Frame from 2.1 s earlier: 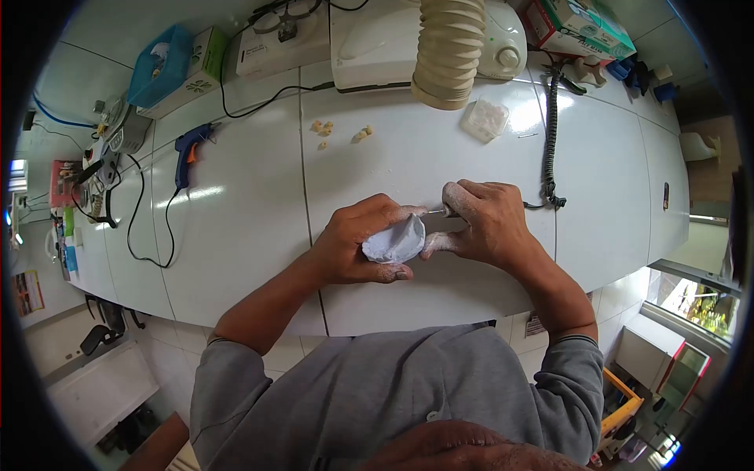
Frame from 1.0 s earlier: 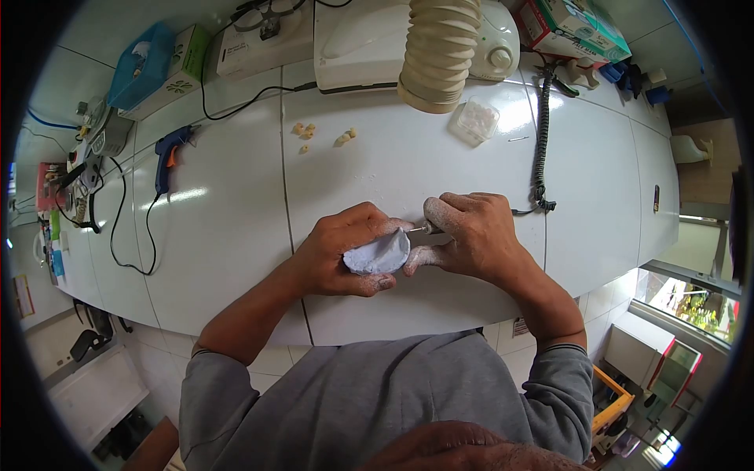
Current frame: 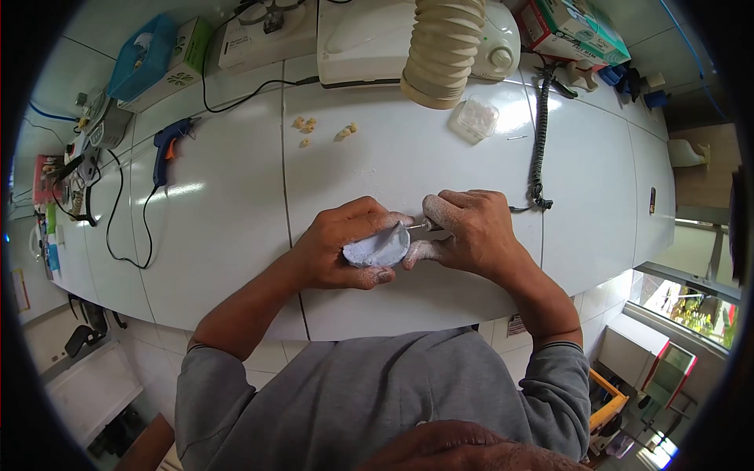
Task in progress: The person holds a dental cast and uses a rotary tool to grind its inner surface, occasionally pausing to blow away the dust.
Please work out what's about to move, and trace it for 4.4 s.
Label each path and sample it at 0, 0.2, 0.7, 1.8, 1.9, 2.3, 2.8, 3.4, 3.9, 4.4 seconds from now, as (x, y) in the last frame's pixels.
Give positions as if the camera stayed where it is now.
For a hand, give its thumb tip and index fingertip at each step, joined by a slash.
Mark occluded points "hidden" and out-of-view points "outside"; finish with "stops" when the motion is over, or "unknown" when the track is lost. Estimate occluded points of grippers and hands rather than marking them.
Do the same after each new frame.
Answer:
right hand: (402, 268)/(437, 220) (403, 268)/(438, 220) (403, 263)/(438, 220) (404, 253)/(440, 221) stops

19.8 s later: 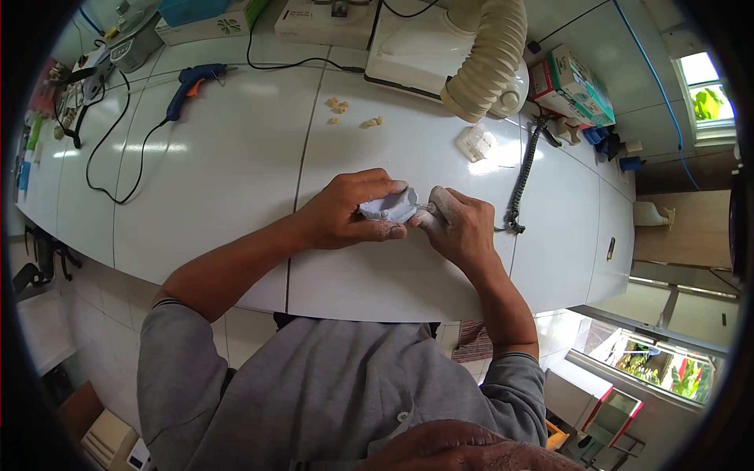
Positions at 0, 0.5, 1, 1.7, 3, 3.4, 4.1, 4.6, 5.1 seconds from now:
pale blue dental cast: (390, 207) (382, 187) (390, 210) stops
corded rotary grinding handpiece: (435, 208) (453, 191) (439, 201) (434, 206) stops
left hand: (397, 239)/(401, 191) (403, 221)/(393, 164) (394, 238)/(410, 188) (393, 239)/(404, 194) (395, 243)/(406, 193) (397, 242)/(408, 195) (398, 243)/(405, 192) (394, 238)/(405, 195) (394, 238)/(403, 195)
right hand: (404, 220)/(437, 211) (410, 219)/(452, 195) (411, 220)/(440, 204) stops

